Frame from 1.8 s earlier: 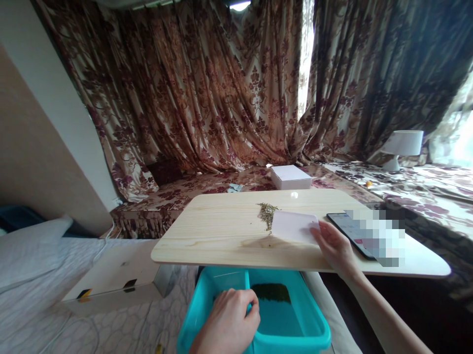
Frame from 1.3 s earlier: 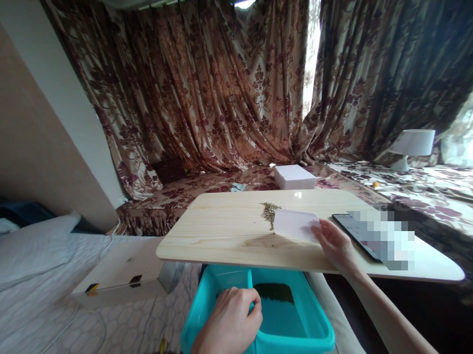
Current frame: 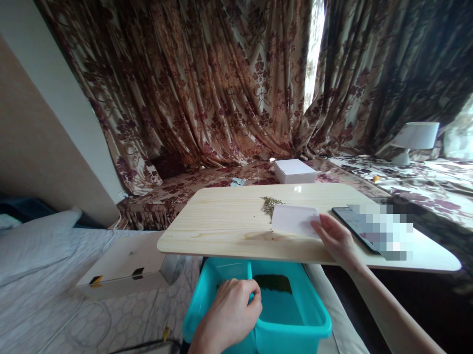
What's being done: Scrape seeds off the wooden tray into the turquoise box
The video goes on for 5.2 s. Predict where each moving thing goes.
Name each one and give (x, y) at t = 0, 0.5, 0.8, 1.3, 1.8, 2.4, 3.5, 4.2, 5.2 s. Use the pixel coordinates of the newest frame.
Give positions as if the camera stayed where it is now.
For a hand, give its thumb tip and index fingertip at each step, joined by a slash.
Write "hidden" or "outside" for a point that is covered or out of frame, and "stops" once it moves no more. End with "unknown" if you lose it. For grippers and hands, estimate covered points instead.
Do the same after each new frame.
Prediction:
translucent white plastic scraper: (296, 219) (297, 220) (295, 216) (293, 220) (294, 223) (296, 227) (300, 233) (291, 228) (303, 226)
turquoise two-compartment box: (256, 304) (255, 303) (254, 303) (254, 304) (253, 303) (253, 302) (248, 297) stops
left hand: (255, 295)/(260, 305) (256, 293)/(261, 304) (254, 292)/(259, 303) (254, 294)/(259, 304) (253, 292)/(259, 303) (252, 293)/(258, 303) (247, 291)/(253, 298) stops
right hand: (311, 222)/(310, 217) (312, 221)/(311, 216) (309, 217)/(308, 212) (308, 221)/(306, 215) (309, 223)/(308, 218) (312, 229)/(310, 222) (316, 241)/(318, 235) (307, 233)/(306, 229) (321, 233)/(320, 228)

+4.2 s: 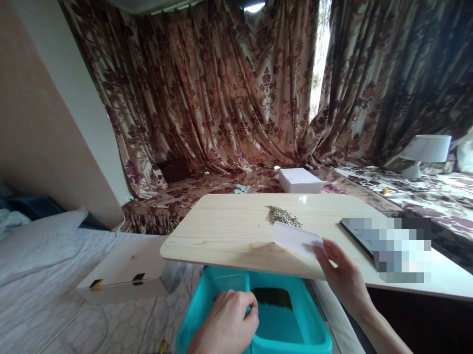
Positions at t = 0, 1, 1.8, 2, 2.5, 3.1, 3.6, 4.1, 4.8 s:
translucent white plastic scraper: (299, 241) (312, 239) (293, 230) (288, 234) (295, 236) (293, 237) (293, 239) (290, 239) (294, 241)
right hand: (316, 248)/(314, 243) (330, 248)/(329, 243) (311, 235)/(308, 232) (308, 239)/(304, 235) (315, 242)/(311, 238) (315, 243)/(311, 239) (313, 245)/(310, 241) (312, 246)/(308, 241) (315, 247)/(313, 243)

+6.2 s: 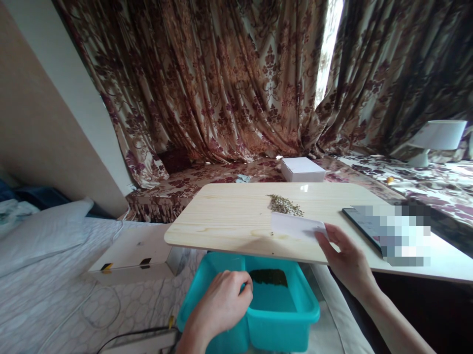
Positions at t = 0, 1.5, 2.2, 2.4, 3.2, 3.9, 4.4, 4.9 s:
translucent white plastic scraper: (298, 228) (312, 215) (292, 213) (292, 217) (298, 221) (288, 224) (287, 220) (287, 228)
turquoise two-compartment box: (248, 294) (275, 300) (272, 299) (273, 299) (270, 300) (254, 296) (253, 295) (250, 294)
left hand: (247, 285)/(252, 294) (273, 294)/(280, 305) (271, 294)/(277, 305) (271, 293)/(277, 304) (270, 292)/(275, 302) (251, 286)/(258, 296) stops
right hand: (317, 234)/(316, 230) (330, 222)/(327, 216) (311, 218)/(306, 213) (310, 220)/(305, 214) (320, 227)/(316, 223) (309, 229)/(304, 223) (309, 228)/(304, 223) (308, 234)/(304, 228)

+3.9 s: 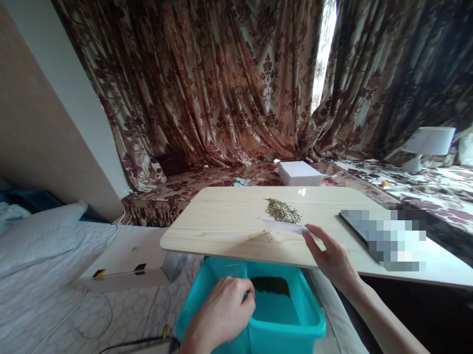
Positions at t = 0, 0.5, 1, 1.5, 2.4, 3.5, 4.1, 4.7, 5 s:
translucent white plastic scraper: (285, 228) (283, 224) (284, 233) (291, 234) (284, 225) (301, 250) (308, 228) (306, 232) (304, 243)
turquoise two-compartment box: (251, 303) (249, 302) (247, 301) (247, 300) (244, 299) (247, 300) (272, 303) (300, 309) (301, 310)
left hand: (248, 292)/(255, 303) (247, 293)/(255, 302) (245, 292)/(253, 302) (243, 292)/(251, 300) (242, 291)/(249, 300) (245, 291)/(252, 301) (271, 302)/(277, 311) (305, 318)/(301, 319) (304, 315)/(300, 316)
right hand: (306, 233)/(301, 228) (305, 232)/(301, 227) (305, 238)/(300, 233) (312, 242)/(309, 238) (302, 230)/(299, 226) (322, 256)/(320, 251) (326, 233)/(324, 229) (323, 239)/(322, 237) (324, 251)/(323, 248)

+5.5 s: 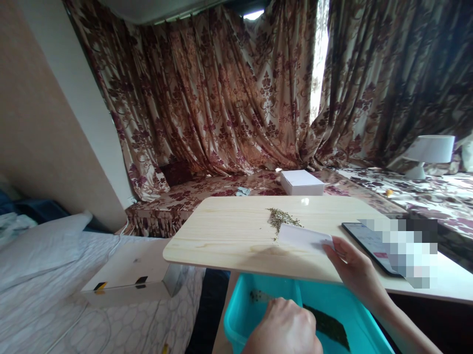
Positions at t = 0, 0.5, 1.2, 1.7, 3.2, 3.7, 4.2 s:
translucent white plastic scraper: (305, 240) (292, 264) (319, 229) (304, 231) (311, 229) (312, 229) (308, 226)
turquoise two-compartment box: (305, 326) (306, 329) (261, 326) (259, 323) (262, 302) hidden hidden
left hand: (306, 333)/(304, 337) (305, 330)/(303, 335) (261, 314)/(266, 326) (259, 316)/(265, 326) (261, 315)/(269, 314) unknown
right hand: (323, 246)/(323, 245) (311, 266)/(309, 265) (332, 232)/(335, 229) (317, 232)/(317, 229) (322, 233)/(326, 232) (323, 228)/(328, 228) (318, 226)/(323, 222)

